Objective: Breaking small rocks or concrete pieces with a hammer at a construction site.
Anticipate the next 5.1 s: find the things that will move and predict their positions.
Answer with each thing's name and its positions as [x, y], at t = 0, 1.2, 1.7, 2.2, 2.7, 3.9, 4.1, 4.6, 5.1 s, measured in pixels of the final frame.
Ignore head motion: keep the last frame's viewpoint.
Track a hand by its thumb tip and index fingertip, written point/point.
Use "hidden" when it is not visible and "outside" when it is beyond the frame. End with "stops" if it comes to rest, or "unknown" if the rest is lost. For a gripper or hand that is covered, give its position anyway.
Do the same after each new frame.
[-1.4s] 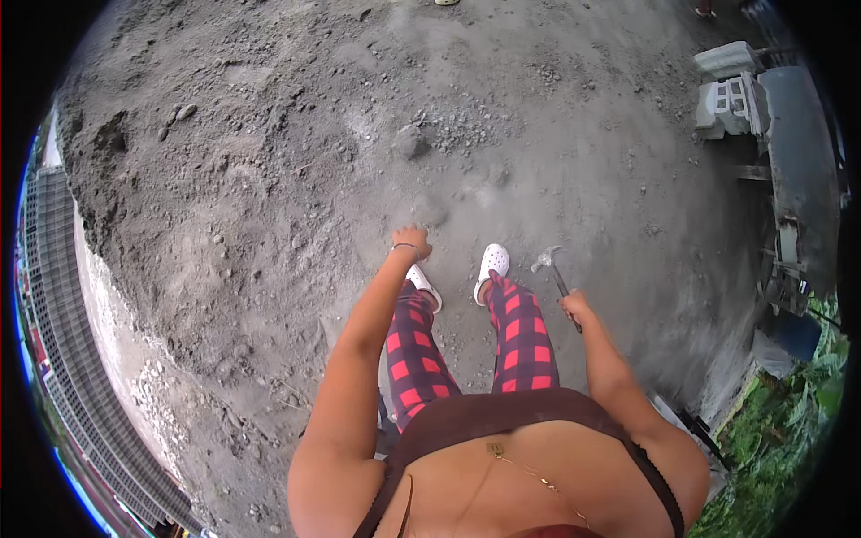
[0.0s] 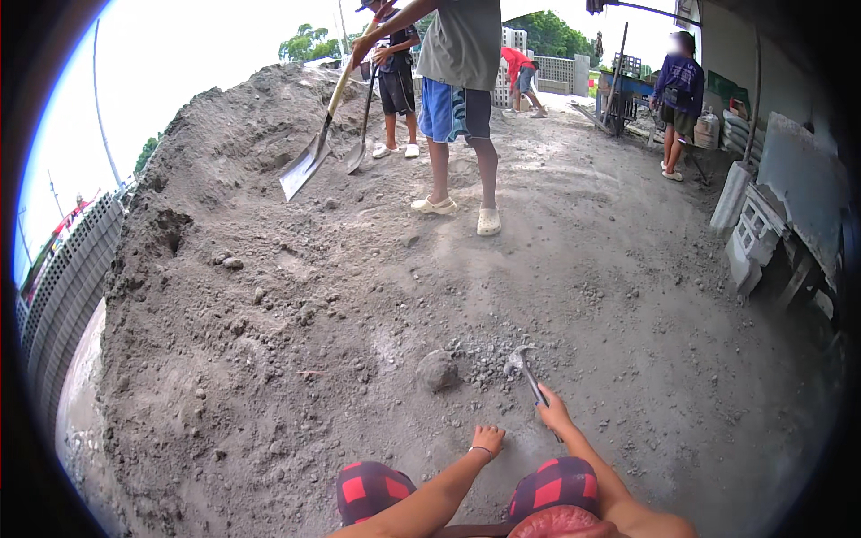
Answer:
claw hammer: [529, 377] [543, 395] [541, 389] [529, 403] [523, 371] [510, 358] [513, 364] [511, 382] [501, 380]
left hand: [499, 443]/[501, 435] [475, 418]/[475, 411] [483, 419]/[484, 412] [482, 421]/[482, 413] [476, 422]/[475, 415] stops
right hand: [540, 403]/[540, 383] [553, 437]/[554, 413] [549, 432]/[552, 408] [539, 442]/[540, 418] [534, 407]/[536, 383] [518, 395]/[518, 372] [524, 391]/[522, 370] [524, 406]/[521, 386] [517, 408]/[513, 387]

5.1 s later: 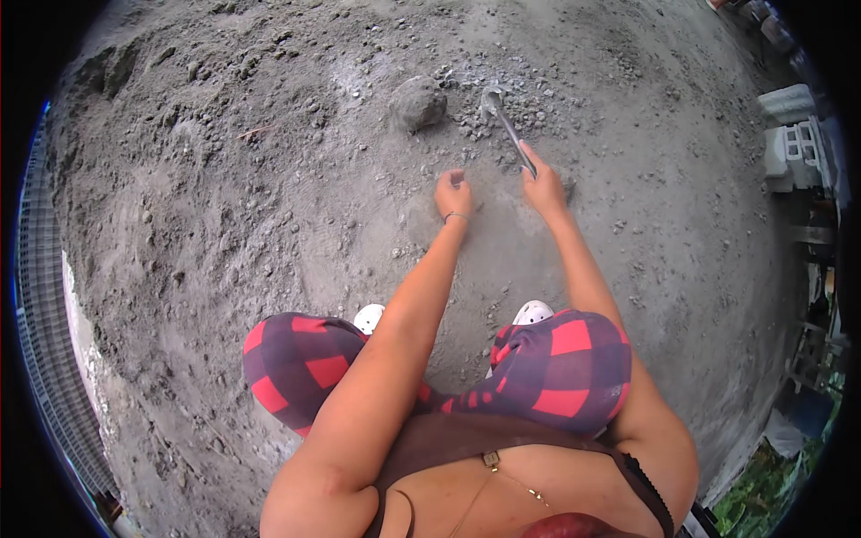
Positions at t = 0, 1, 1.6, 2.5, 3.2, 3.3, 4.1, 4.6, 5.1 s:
claw hammer: [510, 129] [565, 137] [591, 194] [587, 187] [655, 133] [660, 136] [622, 146] [685, 166] [633, 161]
left hand: [461, 183]/[460, 172] [477, 179]/[478, 170] [529, 201]/[528, 191] [545, 208]/[528, 177] outside unknown
right hand: [527, 171]/[525, 143] [574, 190]/[582, 160] [585, 245]/[602, 218] [585, 210]/[583, 221] [644, 163]/[627, 177] [646, 158]/[632, 173] [613, 174]/[600, 187] [661, 195]/[653, 198] [611, 195]/[608, 199]

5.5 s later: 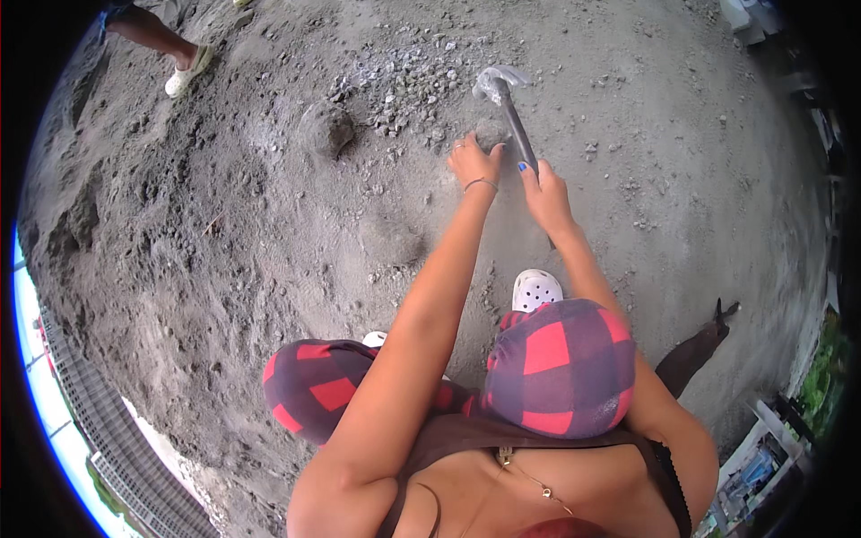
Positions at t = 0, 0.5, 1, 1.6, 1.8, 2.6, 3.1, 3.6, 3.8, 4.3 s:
claw hammer: [518, 129] [514, 140] [505, 150] [514, 141] [562, 72] [534, 154] [573, 124] [613, 94] [524, 149] [515, 159]
left hand: [500, 146]/[471, 134] [501, 140]/[469, 130] [505, 145]/[475, 135] [508, 147]/[479, 137] [498, 149]/[468, 140] [516, 154]/[488, 142] [514, 152]/[485, 138] [506, 151]/[475, 140] [508, 147]/[477, 137] [508, 152]/[481, 145]
right hand: [522, 173]/[531, 176] [519, 175]/[528, 179] [514, 183]/[527, 188] [521, 177]/[530, 182] [545, 122]/[550, 130] [539, 186]/[547, 188] [555, 166]/[563, 167] [573, 135]/[580, 138] [530, 184]/[540, 186] [530, 198]/[540, 198]

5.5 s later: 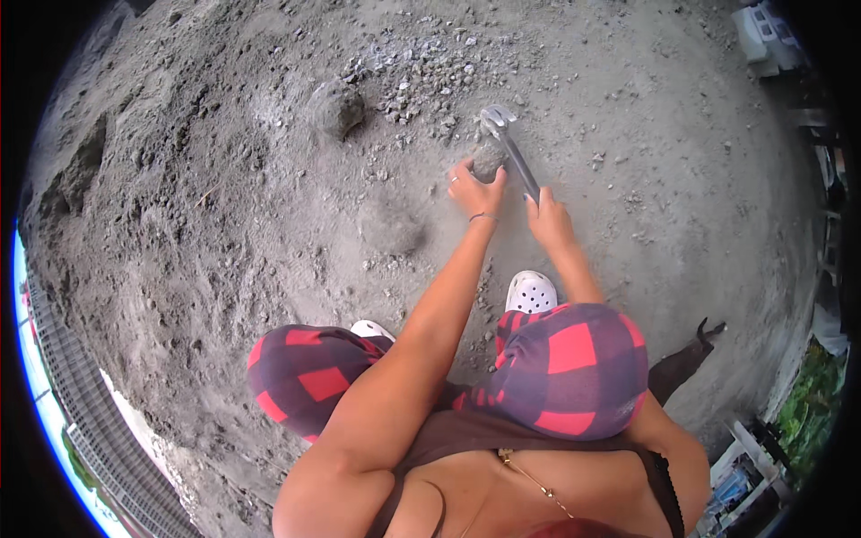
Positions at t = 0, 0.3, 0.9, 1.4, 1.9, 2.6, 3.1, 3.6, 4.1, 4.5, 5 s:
claw hammer: [518, 159] [540, 126] [533, 159] [626, 134] [583, 94] [524, 133] [540, 97] [512, 118] [529, 177] [507, 175] [494, 194]
fist-sized gray concrete lump: [487, 160] [470, 156] [477, 152] [472, 152] [472, 151] [479, 157] [473, 163] stops
left hand: [502, 169]/[472, 161] [484, 165]/[453, 160] [488, 164]/[459, 155] [484, 163]/[452, 155] [484, 163]/[452, 157] [490, 167]/[458, 160] [482, 177]/[456, 167] [439, 166]/[421, 158] [410, 153]/[399, 139] [414, 110]/[398, 96] [435, 114]/[419, 99]
right hand: [528, 197]/[540, 196] [532, 173]/[543, 173] [531, 194]/[540, 196] [552, 167]/[560, 166] [535, 155]/[546, 155] [526, 182]/[534, 182] [534, 155]/[538, 162] [525, 161]/[527, 172] [522, 186]/[520, 198] [505, 173]/[505, 185] [482, 150]/[481, 161]

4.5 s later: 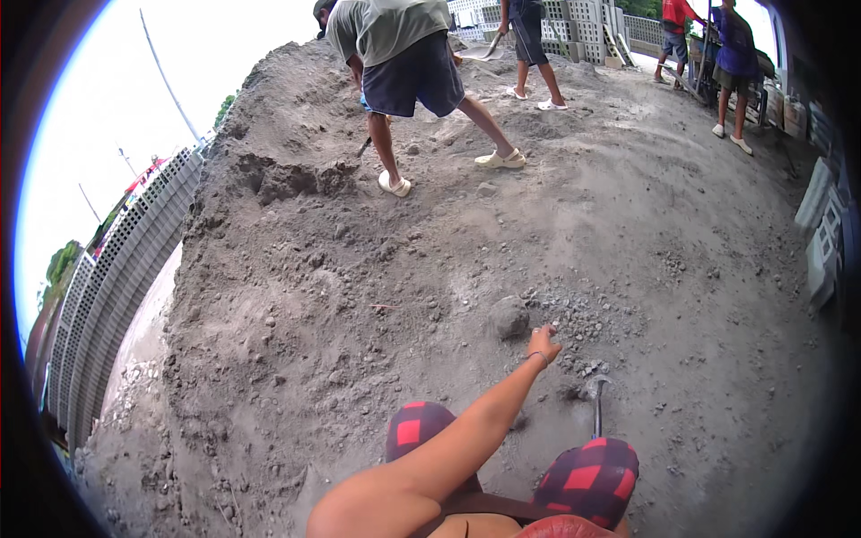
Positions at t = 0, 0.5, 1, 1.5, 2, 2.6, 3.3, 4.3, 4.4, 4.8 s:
claw hammer: [597, 410] [585, 417] [615, 434] [634, 401] [622, 366] [621, 373] [592, 393] [611, 410] [623, 401] [616, 404]
fist-sized gray concrete lump: [573, 390] [573, 390] [573, 390] [573, 390] [590, 388] [598, 383] [598, 383] [598, 383] [598, 383] hidden
small gray concrete chunk: [552, 379] [551, 380] [551, 380] [551, 380] [551, 380] [547, 381] [559, 379] [562, 388] [567, 388] [572, 389]
left hand: [559, 345]/[553, 331] [570, 353]/[564, 339] [588, 373]/[582, 355] [579, 398]/[574, 376] [590, 399]/[587, 377] [545, 375]/[537, 355] [562, 393]/[549, 370] [569, 400]/[558, 375] [575, 401]/[566, 375] [579, 403]/[571, 380]
right hand: [597, 408]/[593, 418] [591, 385]/[586, 393] [612, 367]/[605, 376] [624, 431]/[622, 436] [616, 398]/[623, 400] [614, 405]/[619, 405] [594, 419]/[601, 422] [607, 441]/[612, 443] [618, 429]/[623, 430] [614, 431]/[619, 434]

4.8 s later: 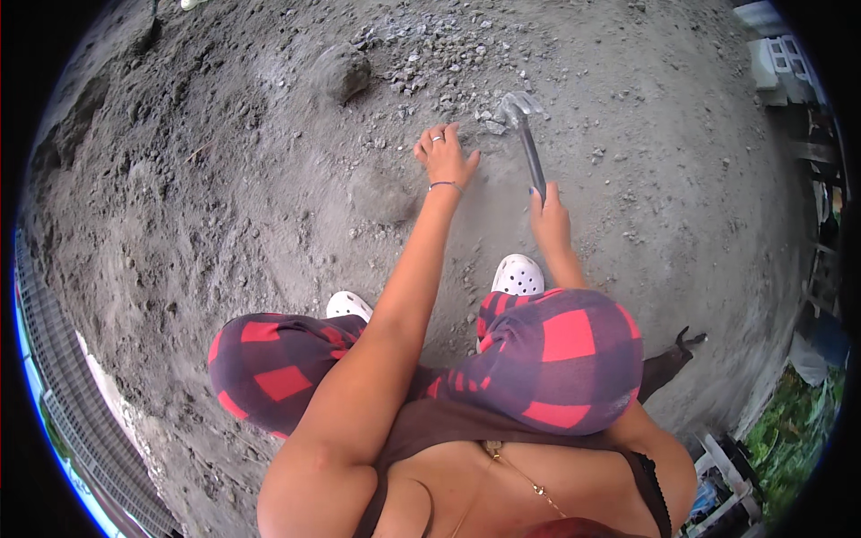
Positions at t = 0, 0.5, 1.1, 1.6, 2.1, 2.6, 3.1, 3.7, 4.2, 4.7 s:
claw hammer: [530, 151] [531, 150] [528, 138] [528, 152] [514, 146] [530, 182] [507, 171] [511, 213] [453, 83] [534, 195]
small gray concrete chunk: [457, 144] [457, 146] [456, 143] [455, 145] [454, 147] [445, 147] [440, 146] [381, 130] [393, 138] [442, 139]
right hand: [539, 189]/[547, 191] [538, 185]/[545, 188] [532, 173]/[539, 177] [536, 191]/[543, 194] [523, 183]/[531, 187] [532, 225]/[537, 226] [515, 206]/[525, 209] [524, 250]/[522, 261] [458, 93]/[457, 107] [537, 210]/[534, 217]

